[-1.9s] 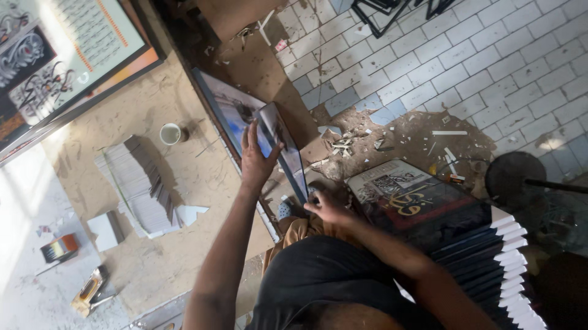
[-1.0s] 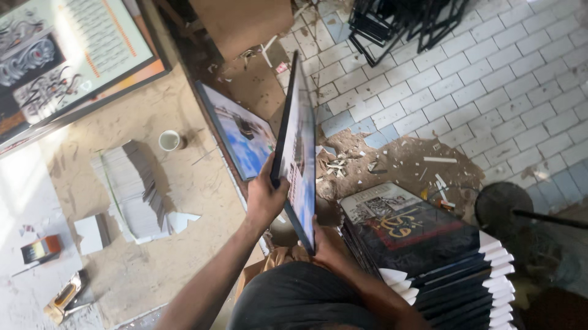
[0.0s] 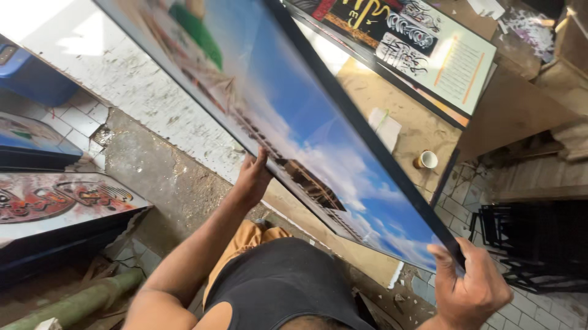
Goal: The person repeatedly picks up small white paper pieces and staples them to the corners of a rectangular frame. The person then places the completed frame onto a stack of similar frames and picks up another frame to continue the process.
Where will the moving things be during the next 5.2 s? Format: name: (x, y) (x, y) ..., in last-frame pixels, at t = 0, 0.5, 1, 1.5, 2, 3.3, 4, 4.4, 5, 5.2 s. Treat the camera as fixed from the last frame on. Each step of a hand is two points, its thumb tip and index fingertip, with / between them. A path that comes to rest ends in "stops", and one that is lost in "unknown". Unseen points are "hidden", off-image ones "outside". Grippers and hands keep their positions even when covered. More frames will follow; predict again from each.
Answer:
black-framed Kaaba picture: (285, 128) (203, 129) (191, 116) (188, 90) (268, 89) (247, 75) (279, 80) (291, 87) (289, 89) (282, 89)
notched white paper corner piece: (313, 125) (313, 125) (313, 125) (313, 125) (313, 125) (331, 139) (356, 170) (329, 163) (330, 164) (324, 172)
left hand: (262, 148)/(267, 144) (208, 145)/(240, 143) (99, 58)/(84, 45) (212, 48)/(207, 44) (305, 163)/(305, 144) (319, 177)/(333, 159) (329, 163)/(343, 143) (333, 162)/(345, 135) (331, 168)/(336, 158) (322, 172)/(331, 161)
right hand: (433, 244)/(457, 245) (312, 202)/(331, 187) (299, 181)/(316, 165) (293, 188)/(311, 174) (348, 200)/(338, 165) (321, 150)/(329, 148) (355, 184)/(360, 182) (326, 179)/(338, 176) (330, 181)/(341, 174) (329, 174)/(326, 172)

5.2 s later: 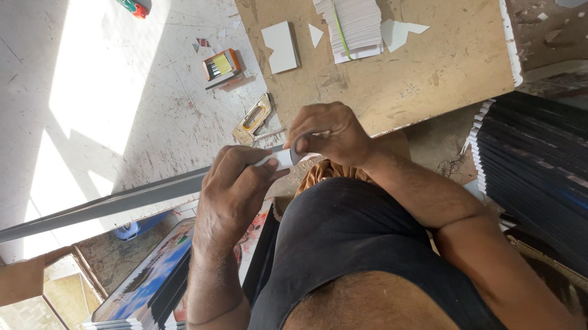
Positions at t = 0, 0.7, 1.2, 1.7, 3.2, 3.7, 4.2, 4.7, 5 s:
black-framed Kaaba picture: (124, 202) (122, 189) (135, 206) (150, 204) (122, 213) (150, 215) (177, 212) (106, 263) (123, 244)
metal staple gun with yellow grip: (254, 120) (254, 120) (259, 136) (294, 172) (264, 123) stops
notched white paper corner piece: (287, 157) (305, 194) (312, 215) (316, 222) (321, 199) (359, 161) (382, 151) (164, 253) hidden
notched white paper corner piece: (279, 48) (279, 48) (279, 48) (279, 48) (282, 63) (305, 44) (233, 142) (220, 137) (133, 217)
left hand: (281, 173)/(272, 161) (281, 199)/(276, 181) (276, 220)/(265, 199) (273, 219)/(262, 205) (277, 219)/(264, 191) (113, 234)/(88, 231) (184, 222)/(164, 207) (136, 249)/(120, 238) (140, 241)/(122, 232)
right hand: (294, 152)/(290, 148) (257, 153)/(269, 147) (261, 144)/(259, 135) (284, 176)/(290, 163) (286, 88)/(289, 77) (313, 57)/(317, 49) (222, 177)/(244, 167) (182, 169)/(199, 156) (95, 252)/(97, 240)

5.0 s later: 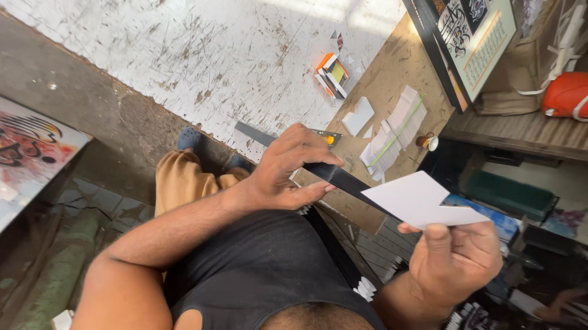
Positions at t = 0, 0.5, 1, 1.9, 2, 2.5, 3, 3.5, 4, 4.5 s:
black-framed Kaaba picture: (363, 192) (318, 164) (333, 186) (306, 176) (306, 176) (312, 194) (314, 183) (322, 190) (382, 215) (410, 228)
metal staple gun with yellow grip: (326, 138) (326, 138) (326, 138) (314, 131) (313, 132) (328, 188) (318, 234) (312, 123) (301, 116) (301, 116)
notched white paper corner piece: hidden hidden hidden hidden hidden hidden hidden hidden (505, 284) (524, 306)
notched white paper corner piece: (421, 202) (323, 176) (311, 178) (270, 209) (268, 210) (273, 220) (275, 225) (281, 223) (329, 193) (328, 148)
left hand: (332, 188)/(336, 161) (313, 180)/(286, 143) (303, 193)/(304, 166) (265, 228)/(281, 212) (262, 226)/(279, 213) (264, 233)/(281, 219) (270, 240)/(286, 220) (269, 237)/(286, 221) (283, 202)/(298, 168) (252, 135)/(249, 109)
right hand: (439, 220)/(445, 212) (339, 185)/(360, 180) (326, 199)/(344, 179) (311, 145)/(316, 126) (307, 147)/(312, 127) (323, 198)/(324, 196) (313, 236)/(327, 244) (306, 137)/(314, 124) (356, 188)/(353, 172) (403, 231)/(417, 232)

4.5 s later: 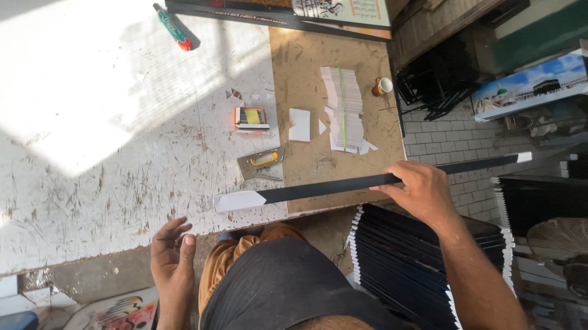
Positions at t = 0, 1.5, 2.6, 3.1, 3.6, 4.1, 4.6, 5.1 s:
black-framed Kaaba picture: (377, 182) (176, 203) (349, 132) (366, 131) (392, 134) (394, 138) (384, 139) (334, 135)
notched white paper corner piece: (300, 125) (300, 125) (308, 128) (394, 125) (398, 155) (399, 155) (400, 169) (406, 167)
left hand: (192, 238)/(179, 223) (79, 221)/(71, 199) (398, 179)/(403, 159) (395, 162)/(396, 147) (397, 159)/(401, 137) (397, 163)/(400, 152) (397, 179)/(400, 166) (392, 189)/(393, 172)
right hand: (373, 190)/(386, 179) (286, 215)/(277, 210) (307, 138)/(305, 138) (397, 140)/(391, 139) (382, 169)/(387, 163) (386, 170)/(390, 163) (385, 168)/(376, 174) (337, 181)/(337, 189)

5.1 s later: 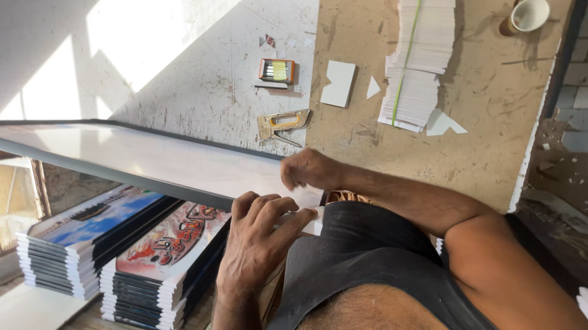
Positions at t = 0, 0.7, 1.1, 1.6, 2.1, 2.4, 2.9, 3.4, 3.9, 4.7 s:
black-framed Kaaba picture: (152, 160) (163, 163) (172, 170) (170, 174) (168, 174) (163, 176) (129, 184) (125, 177) (219, 224) (130, 227)
metal staple gun with yellow grip: (283, 125) (279, 146) (320, 210) (312, 212) (295, 131) (281, 133) stops
notched white paper corner piece: (312, 221) (281, 217) (281, 225) (282, 230) (281, 228) (282, 233) (275, 235) (312, 225) outside (20, 311)
notched white paper corner piece: (338, 83) (338, 83) (338, 83) (338, 83) (338, 83) (338, 83) (330, 90) (448, 126) (291, 152) (288, 150)
left hand: (305, 234)/(314, 213) (289, 234)/(288, 214) (288, 237)/(285, 220) (288, 240)/(285, 224) (287, 242)/(284, 222) (284, 249)/(284, 225) (284, 245)/(281, 216) (84, 176)/(69, 168) (211, 215)/(207, 206) (142, 211)/(129, 190)
right hand: (279, 183)/(293, 189) (277, 155)/(286, 152) (319, 216)/(324, 199) (319, 226)/(326, 198) (296, 145)/(289, 132) (295, 127)/(296, 106) (327, 103)/(330, 98) (440, 166)/(441, 158) (262, 189)/(276, 186) (242, 183)/(257, 175)

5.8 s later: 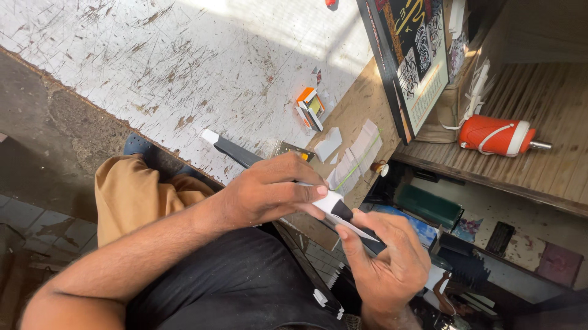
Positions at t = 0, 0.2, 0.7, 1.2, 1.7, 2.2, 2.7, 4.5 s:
black-framed Kaaba picture: (354, 225) (348, 224) (319, 210) (312, 217) (301, 199) (296, 196) (318, 221) (383, 313)
metal staple gun with yellow grip: (296, 152) (296, 152) (296, 152) (291, 150) (304, 239) (304, 237) (298, 173) hidden
notched white paper corner piece: (210, 137) (214, 134) (224, 120) (232, 120) (234, 117) (233, 120) (233, 115) hidden
notched white paper corner piece: (335, 209) (333, 215) (301, 238) (283, 251) (280, 256) (277, 254) (278, 245) hidden
left hand: (318, 221)/(330, 193) (310, 226)/(330, 191) (277, 242)/(297, 222) (257, 255)/(274, 241) (261, 260)/(275, 239) (260, 258)/(274, 239) (258, 250)/(271, 234) unknown
right hand: (341, 225)/(365, 212) (343, 206)/(341, 199) (329, 148)/(325, 163) (289, 162)/(293, 151) (315, 244)/(321, 253) (308, 239)/(313, 252) (305, 179)/(308, 190) outside

